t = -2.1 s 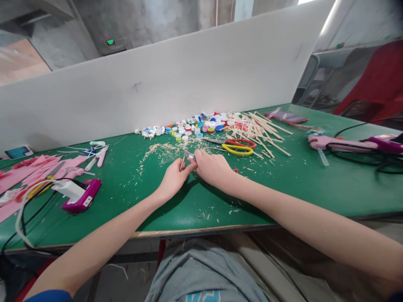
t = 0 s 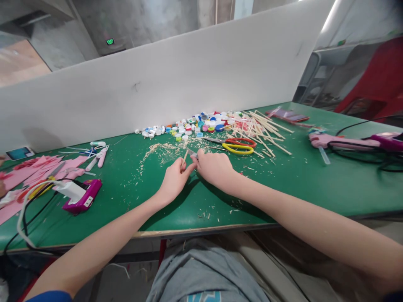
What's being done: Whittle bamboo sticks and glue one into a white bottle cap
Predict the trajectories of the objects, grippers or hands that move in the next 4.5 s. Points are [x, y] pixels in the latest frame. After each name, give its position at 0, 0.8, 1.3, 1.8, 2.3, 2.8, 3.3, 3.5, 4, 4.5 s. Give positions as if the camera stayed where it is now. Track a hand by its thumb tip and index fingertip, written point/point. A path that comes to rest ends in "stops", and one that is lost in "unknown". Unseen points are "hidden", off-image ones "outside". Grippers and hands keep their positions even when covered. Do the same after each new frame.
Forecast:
left hand: [195, 164]/[181, 171] [184, 162]/[186, 163] [192, 161]/[190, 164] stops
right hand: [194, 163]/[203, 159] [188, 164]/[196, 161] [192, 169]/[197, 161] [192, 169]/[198, 162] [192, 166]/[198, 159] [191, 169]/[194, 161] [191, 169]/[194, 160] [192, 168]/[196, 160] [193, 168]/[199, 160] [193, 165]/[200, 158]

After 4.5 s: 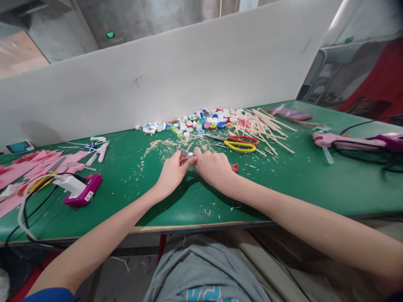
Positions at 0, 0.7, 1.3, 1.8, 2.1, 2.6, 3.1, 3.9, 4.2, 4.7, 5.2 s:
red-handled utility knife: [190, 154] [192, 147] [191, 149] [192, 148] [218, 125] [194, 143] [191, 152] stops
left hand: [195, 158]/[188, 162] [194, 150]/[180, 160] [194, 150]/[182, 163] [195, 151]/[182, 163] [192, 149]/[179, 161] [191, 152]/[186, 158] [189, 156]/[187, 160] [195, 152]/[191, 161] [196, 152]/[191, 161] [195, 153]/[186, 164] [192, 155]/[181, 166]
right hand: [195, 162]/[201, 155] [196, 155]/[203, 150] [196, 157]/[204, 152] [198, 151]/[207, 150] [216, 128]/[229, 133] [195, 147]/[206, 146] [191, 156]/[200, 152] [193, 160]/[201, 155] [194, 161]/[201, 156] [194, 161]/[202, 157] [195, 158]/[204, 155]

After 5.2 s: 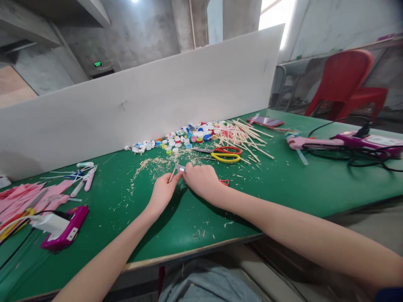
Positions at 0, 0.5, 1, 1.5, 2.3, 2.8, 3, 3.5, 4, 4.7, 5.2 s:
red-handled utility knife: [181, 169] [181, 164] [178, 173] [178, 171] [179, 169] [179, 166] [192, 154] [179, 162] [179, 171] stops
left hand: [180, 172]/[170, 184] [179, 170]/[173, 182] [185, 172]/[178, 182] [184, 171]/[179, 182] [183, 172]/[172, 185] [183, 172]/[171, 185] [180, 171]/[169, 185] [174, 167]/[173, 182] [183, 172]/[179, 181] [183, 173]/[172, 186] [183, 173]/[175, 185]
right hand: [184, 174]/[193, 170] [184, 170]/[193, 165] [182, 180]/[187, 172] [183, 179]/[188, 171] [183, 176]/[190, 170] [183, 173]/[192, 168] [193, 162]/[203, 160] [182, 168]/[193, 164] [182, 177]/[188, 170] stops

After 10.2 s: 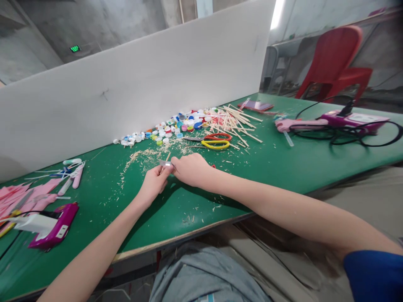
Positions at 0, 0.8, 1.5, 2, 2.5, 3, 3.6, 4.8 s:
red-handled utility knife: [167, 164] [169, 160] [171, 156] [169, 163] stops

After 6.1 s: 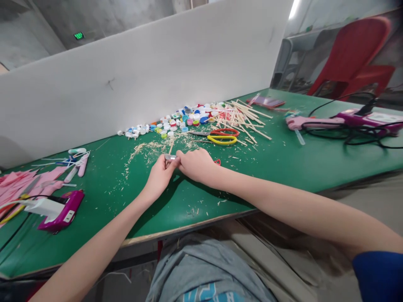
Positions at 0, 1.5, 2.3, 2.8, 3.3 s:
red-handled utility knife: [172, 158] [172, 158] [171, 155] [181, 138] [172, 143]
left hand: [179, 157]/[173, 164] [179, 158]/[170, 166] [177, 155]/[170, 164] [172, 154]/[162, 164] unknown
right hand: [177, 164]/[183, 157] [176, 163]/[184, 157] [176, 162]/[184, 157] [180, 140]/[191, 141] [171, 148]/[181, 144]

